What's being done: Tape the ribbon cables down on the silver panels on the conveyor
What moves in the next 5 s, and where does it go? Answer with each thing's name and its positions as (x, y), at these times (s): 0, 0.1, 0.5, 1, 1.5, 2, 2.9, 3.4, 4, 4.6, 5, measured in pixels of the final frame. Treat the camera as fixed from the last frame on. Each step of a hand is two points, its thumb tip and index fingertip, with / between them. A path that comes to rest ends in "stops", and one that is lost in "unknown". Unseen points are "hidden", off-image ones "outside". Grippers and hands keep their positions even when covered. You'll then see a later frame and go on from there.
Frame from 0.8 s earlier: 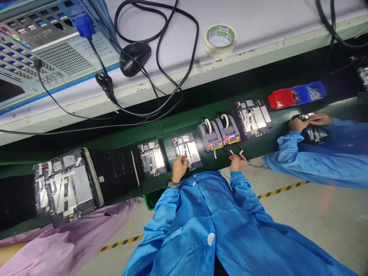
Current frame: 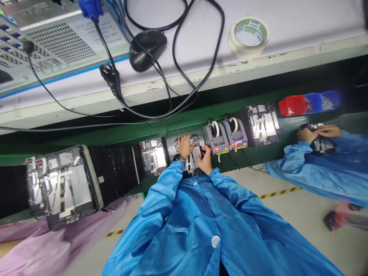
short white tape strip: hidden hidden hidden (191, 130) (190, 130) (190, 129) (194, 127) (194, 126) (195, 125) (199, 135) hidden
right hand: (199, 156)/(203, 146) (200, 154)/(203, 144) (200, 143)/(202, 133) (199, 143)/(192, 132) (197, 143)/(192, 132) (196, 144)/(192, 131) (197, 143)/(194, 129) (195, 144)/(194, 128) (196, 145)/(196, 126) (201, 150)/(200, 136) (201, 156)/(197, 142)

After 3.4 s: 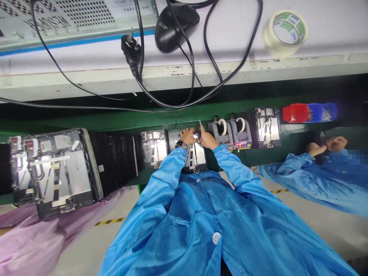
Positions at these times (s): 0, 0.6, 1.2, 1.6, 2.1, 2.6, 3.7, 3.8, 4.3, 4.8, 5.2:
short white tape strip: (200, 122) (202, 121) (205, 131) hidden hidden hidden hidden hidden hidden hidden hidden
left hand: (200, 140)/(195, 133) (200, 143)/(195, 133) (200, 141)/(194, 132) (201, 141)/(195, 132) (177, 152)/(176, 147) (181, 147)/(180, 142) (182, 144)/(179, 144) (182, 144)/(179, 144) (182, 143)/(179, 140) (181, 144)/(180, 138) (182, 144)/(183, 140)
right hand: (199, 140)/(200, 124) (200, 141)/(202, 122) (205, 147)/(206, 133) (204, 152)/(202, 139) (199, 151)/(201, 139) (187, 144)/(185, 136) (187, 143)/(180, 137) (188, 143)/(181, 136) (186, 148)/(185, 143) stops

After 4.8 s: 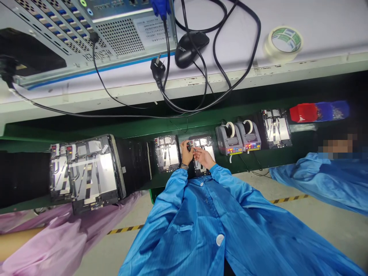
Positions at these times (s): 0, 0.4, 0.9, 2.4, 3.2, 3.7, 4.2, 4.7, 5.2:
long white tape strip: (231, 159) (231, 159) (231, 159) (231, 159) (209, 161) (195, 149) stops
left hand: (192, 148)/(191, 142) (192, 147)/(193, 143) (192, 147)/(194, 144) (195, 146)/(194, 144) (189, 153)/(188, 151) (190, 152)/(190, 152) (191, 151)/(191, 152) (192, 151)/(191, 151) (194, 151)/(191, 149)
right hand: (197, 151)/(195, 148) (198, 150)/(195, 148) (197, 150)/(194, 150) (236, 161)/(236, 159) (212, 161)/(213, 162) (201, 151)/(200, 151) stops

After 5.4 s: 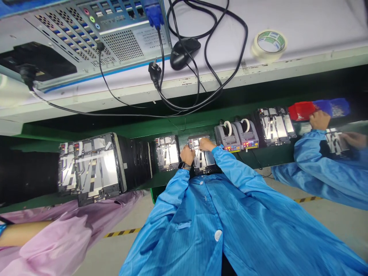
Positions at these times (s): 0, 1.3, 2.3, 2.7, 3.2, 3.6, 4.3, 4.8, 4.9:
silver panel with ribbon cables: (202, 154) (202, 154) (202, 154) (201, 154) (194, 155) (164, 153) stops
long white tape strip: hidden (229, 156) (229, 156) (229, 156) (229, 156) (229, 156) (230, 154) (216, 160) (209, 159)
left hand: (192, 150)/(191, 148) (206, 164)/(208, 155) (203, 162)/(206, 154) (200, 161)/(197, 151) (187, 159)/(178, 153) (159, 158)/(153, 157) (160, 160)/(156, 159) (188, 155)/(187, 151) (191, 156)/(189, 152)
right hand: (201, 149)/(201, 147) (205, 148)/(205, 149) (203, 146)/(211, 147) (211, 155)/(214, 152) (198, 162)/(198, 155) (173, 163)/(174, 155) (230, 152)/(230, 156) (219, 160)/(219, 162) (213, 159)/(213, 161)

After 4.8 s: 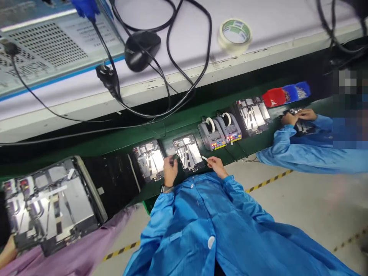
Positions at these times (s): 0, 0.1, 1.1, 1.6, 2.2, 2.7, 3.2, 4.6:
long white tape strip: (204, 159) (198, 159) (180, 150) (181, 151) (184, 149) (185, 149) (185, 149) hidden
left hand: (175, 159)/(174, 156) (178, 160)/(176, 155) (177, 151)/(177, 153) (178, 152)/(177, 152) (180, 154)/(178, 150) (192, 162)/(192, 153) (192, 163)/(192, 154) (187, 161)/(183, 152)
right hand: (207, 158)/(207, 160) (201, 158)/(201, 160) (184, 150)/(184, 151) (184, 150)/(184, 150) (189, 148)/(189, 149) (189, 148)/(190, 148) (189, 148)/(192, 148) (233, 143)/(236, 145)

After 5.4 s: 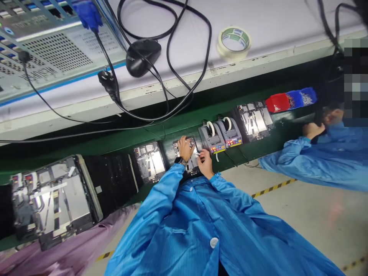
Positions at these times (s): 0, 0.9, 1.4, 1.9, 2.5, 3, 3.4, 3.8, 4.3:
short white tape strip: hidden (245, 139) (245, 137) hidden hidden hidden hidden (191, 131) (189, 131)
left hand: (194, 145)/(192, 142) (192, 145)/(193, 145) (190, 145)/(192, 145) (191, 145)/(192, 145) (190, 145)/(192, 145) (191, 145)/(191, 145) (191, 143)/(186, 137) (192, 144)/(184, 136) (192, 144)/(183, 136)
right hand: (199, 158)/(201, 151) (235, 148)/(245, 138) (236, 149)/(245, 139) (232, 148)/(240, 138) (192, 146)/(195, 136) (194, 144)/(196, 131) (193, 143)/(195, 132) (195, 143)/(194, 133) (197, 146)/(191, 134)

